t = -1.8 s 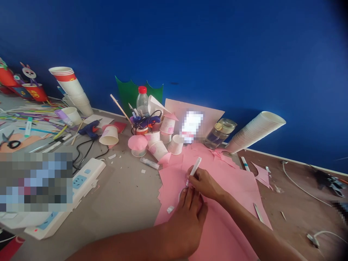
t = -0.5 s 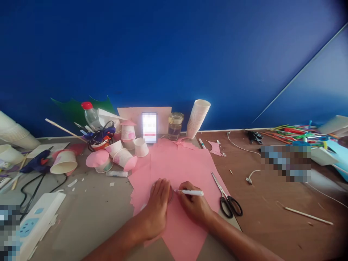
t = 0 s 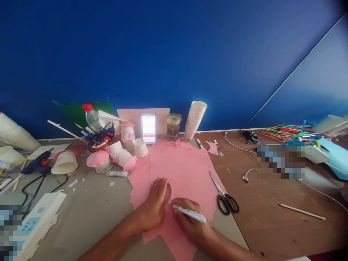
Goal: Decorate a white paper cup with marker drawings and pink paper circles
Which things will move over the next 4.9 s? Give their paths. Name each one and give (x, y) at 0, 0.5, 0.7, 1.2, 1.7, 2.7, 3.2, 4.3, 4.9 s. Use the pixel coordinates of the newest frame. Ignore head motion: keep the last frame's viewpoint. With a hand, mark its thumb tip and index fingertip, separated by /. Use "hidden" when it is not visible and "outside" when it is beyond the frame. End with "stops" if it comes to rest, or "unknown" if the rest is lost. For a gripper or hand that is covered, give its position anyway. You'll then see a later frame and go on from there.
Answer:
white marker pen: (190, 213) (183, 214) (183, 216) (182, 216) (181, 216) (156, 223) (173, 235) (173, 199) (193, 171)
metal ring: (162, 192) (161, 193) (161, 194) (160, 194) (160, 194) (162, 194) (162, 193) (159, 192) (183, 161)
left hand: (158, 204)/(167, 180) (158, 194)/(165, 177) (157, 195)/(171, 183) (147, 185)/(163, 187) (148, 186)/(164, 189) (150, 192)/(164, 189) (151, 192)/(165, 189) (150, 182)/(163, 182) (142, 171)/(146, 171)
right hand: (177, 209)/(172, 209) (180, 216)/(166, 205) (181, 215)/(165, 206) (179, 211)/(165, 203) (179, 212)/(164, 204) (153, 214)/(151, 220) (167, 223)/(164, 231) (178, 204)/(167, 204) (193, 174)/(185, 168)

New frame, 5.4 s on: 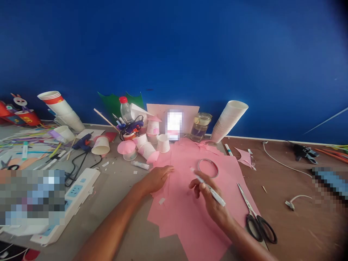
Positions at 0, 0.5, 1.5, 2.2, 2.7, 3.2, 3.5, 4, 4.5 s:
white marker pen: (210, 191) (190, 196) (187, 198) (189, 201) (191, 187) (193, 184) stops
left hand: (167, 174)/(176, 170) (167, 174)/(176, 169) (166, 174)/(176, 168) (167, 174)/(176, 170) (166, 171)/(170, 168) (171, 173)/(172, 174) (167, 168)/(169, 171) (168, 168)/(172, 169) (170, 171)/(172, 171)
right hand: (202, 183)/(194, 173) (182, 190)/(177, 191) (180, 192)/(175, 193) (181, 196)/(176, 196) (187, 190)/(183, 176) (191, 188)/(187, 174) stops

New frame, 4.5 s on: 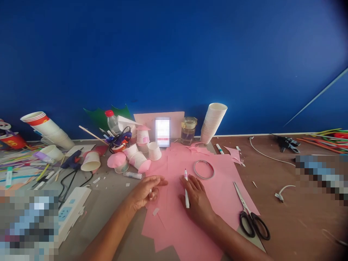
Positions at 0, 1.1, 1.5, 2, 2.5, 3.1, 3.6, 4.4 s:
white marker pen: (186, 188) (186, 188) (182, 194) (185, 194) (190, 184) (187, 189) (193, 177) (212, 166)
metal ring: (203, 170) (203, 170) (203, 170) (203, 170) (198, 162) (191, 163) (193, 157) (200, 156)
pink paper sheet: (200, 183) (202, 181) (195, 187) (190, 190) (190, 190) (186, 201) (185, 197) (181, 194)
left hand: (161, 179)/(164, 179) (173, 183)/(177, 186) (174, 185)/(171, 190) (171, 184)/(165, 192) (170, 188)/(164, 195) (169, 181)/(165, 189) (171, 187)/(166, 195) (164, 186)/(161, 192)
right hand: (185, 194)/(180, 179) (185, 195)/(179, 178) (181, 201)/(173, 183) (182, 198)/(175, 183) (188, 188)/(183, 173) (187, 195)/(177, 180) (192, 181)/(186, 170) (205, 169)/(210, 155)

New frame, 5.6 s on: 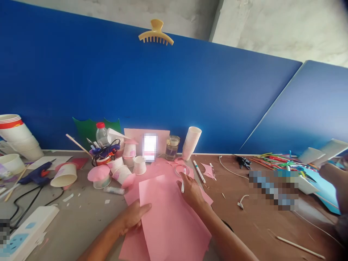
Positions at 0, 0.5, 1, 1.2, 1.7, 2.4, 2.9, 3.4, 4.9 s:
white marker pen: (183, 181) (178, 180) (181, 191) (179, 193) (179, 187) (177, 191) (173, 193) (172, 193) (189, 174)
white marker cap: hidden hidden (139, 197) (145, 196) (148, 196) (147, 200) (150, 202) (151, 203) hidden
left hand: (154, 203)/(149, 210) (152, 198)/(153, 196) (140, 201)/(143, 187) (149, 196)/(147, 185) (152, 194)/(150, 184) (151, 201)/(153, 191) (153, 204)/(156, 196) (153, 202)/(156, 196) (144, 195)/(141, 198)
right hand: (181, 182)/(179, 175) (174, 179)/(173, 172) (178, 191)/(176, 190) (172, 198)/(171, 199) (173, 191)/(170, 196) (171, 193)/(169, 200) (168, 195)/(167, 201) (168, 195)/(165, 202) (183, 180)/(183, 172)

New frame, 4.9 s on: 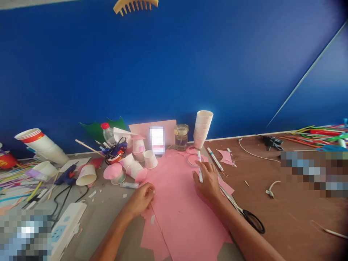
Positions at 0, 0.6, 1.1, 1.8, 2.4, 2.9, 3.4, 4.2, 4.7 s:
white marker pen: (200, 167) (184, 160) stops
pink paper sheet: (183, 210) (183, 210) (183, 212) (180, 211) (156, 226) (175, 191) (178, 188) (173, 171) (159, 161)
left hand: (156, 188)/(155, 191) (156, 191)/(157, 190) (154, 183)/(155, 185) (152, 181)/(148, 170) unknown
right hand: (196, 171)/(195, 162) (176, 190)/(177, 173) (174, 192)/(173, 180) (185, 182)/(181, 187) (184, 188)/(176, 194) (177, 168)/(175, 174) (203, 180)/(199, 179) (250, 224)/(237, 214) (251, 222)/(238, 212)

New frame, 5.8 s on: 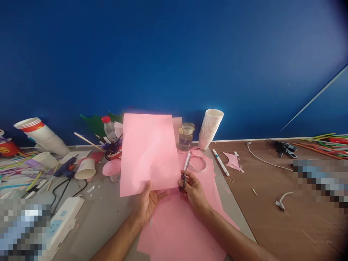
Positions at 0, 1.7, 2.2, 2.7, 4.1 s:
pink paper sheet: (149, 154) (135, 167) (136, 171) (136, 172) hidden
black-handled scissors: (184, 178) (174, 196) stops
left hand: (152, 180)/(155, 172) (157, 182)/(172, 182) (162, 187)/(171, 190) (163, 188)/(173, 189) unknown
right hand: (178, 179)/(180, 173) (171, 198)/(165, 199) (175, 195)/(168, 204) (173, 196)/(166, 203) (175, 195)/(168, 205)

